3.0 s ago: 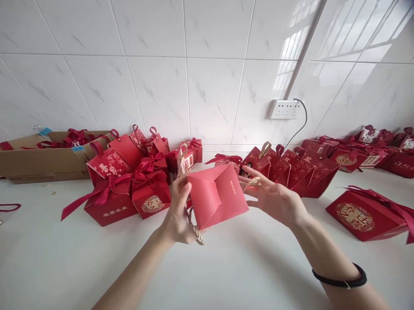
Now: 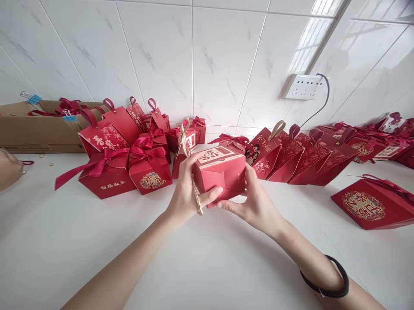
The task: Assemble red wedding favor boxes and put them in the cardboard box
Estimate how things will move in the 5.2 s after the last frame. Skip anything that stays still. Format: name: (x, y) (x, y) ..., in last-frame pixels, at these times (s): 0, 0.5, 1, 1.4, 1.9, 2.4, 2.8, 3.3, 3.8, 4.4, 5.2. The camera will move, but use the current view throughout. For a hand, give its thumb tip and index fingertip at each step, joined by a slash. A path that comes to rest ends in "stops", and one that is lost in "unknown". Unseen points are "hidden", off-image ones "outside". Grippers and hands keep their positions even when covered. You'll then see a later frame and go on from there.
red favor box with ribbon bow and gold rope handles: (219, 173) (216, 180) (221, 183) (222, 184) (220, 174) (215, 169) (216, 171) (217, 172) (218, 177) (231, 189) (226, 187)
left hand: (222, 189)/(204, 153) (209, 178)/(203, 153) unknown
right hand: (217, 206)/(232, 158) (283, 174)/(263, 136) (243, 178)/(233, 156) (242, 180)/(230, 160) (233, 185)/(240, 161) (227, 189)/(241, 159) (226, 187)/(246, 157) (230, 189)/(241, 155) (231, 187)/(238, 156) (249, 172)/(242, 150) (239, 178)/(236, 151)

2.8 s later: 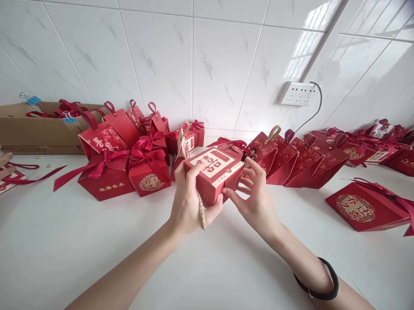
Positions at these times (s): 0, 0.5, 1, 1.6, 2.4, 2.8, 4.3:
red favor box with ribbon bow and gold rope handles: (214, 173) (215, 174) (216, 179) (229, 191) (224, 189) (242, 186) (235, 171)
left hand: (219, 194)/(206, 163) (224, 194)/(204, 160) (224, 193)/(205, 162) (213, 188)/(213, 165) (214, 185)/(213, 161) (217, 197)/(218, 162) (210, 183)/(210, 157)
right hand: (224, 189)/(243, 160) (228, 191)/(239, 158) (229, 189)/(236, 158) (246, 175)/(239, 153) (236, 180)/(234, 154) (254, 171)/(246, 156) (247, 167)/(234, 165)

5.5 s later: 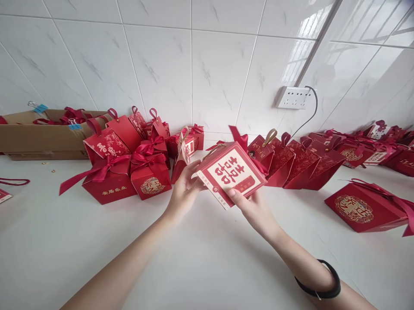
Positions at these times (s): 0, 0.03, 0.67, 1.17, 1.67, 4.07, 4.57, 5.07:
red favor box with ribbon bow and gold rope handles: (231, 175) (232, 174) (218, 193) (220, 167) (236, 174) hidden hidden (222, 189)
right hand: (226, 187)/(229, 171) (227, 187)/(234, 167) (220, 213)/(246, 177) (245, 176)/(254, 152) (273, 164)/(235, 156) unknown

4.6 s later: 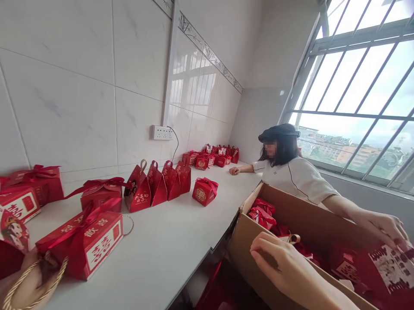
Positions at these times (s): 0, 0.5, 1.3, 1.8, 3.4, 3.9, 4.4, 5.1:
red favor box with ribbon bow and gold rope handles: hidden (94, 245) (115, 251) (115, 274) hidden hidden (195, 191) (78, 261)
right hand: (253, 251)/(257, 263) (130, 248)/(137, 228) (105, 277)/(129, 232) (122, 292)/(131, 231) unknown

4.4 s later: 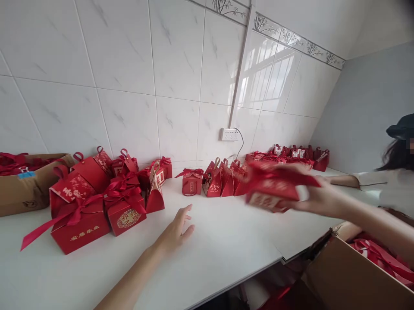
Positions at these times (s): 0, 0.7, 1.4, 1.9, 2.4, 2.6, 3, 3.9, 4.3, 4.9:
red favor box with ribbon bow and gold rope handles: (273, 187) (187, 211) (192, 207) (188, 208) (193, 211) (193, 211) (192, 211) (190, 208) (195, 199) (193, 201)
left hand: (193, 223)/(191, 206) (184, 216)/(174, 192) (183, 222)/(179, 194) (182, 209)/(176, 197) (184, 205)/(186, 207) (183, 204)/(185, 205) (180, 202)/(177, 198) (187, 211)/(184, 197) (187, 211)/(186, 196) (191, 216)/(182, 195)
right hand: (262, 204)/(251, 178) (192, 213)/(195, 186) (202, 202)/(208, 212) (204, 217)/(205, 226) (203, 198)/(209, 211) (203, 199)/(209, 213) (204, 197)/(207, 206) (201, 220)/(193, 197) (203, 199)/(194, 198) unknown

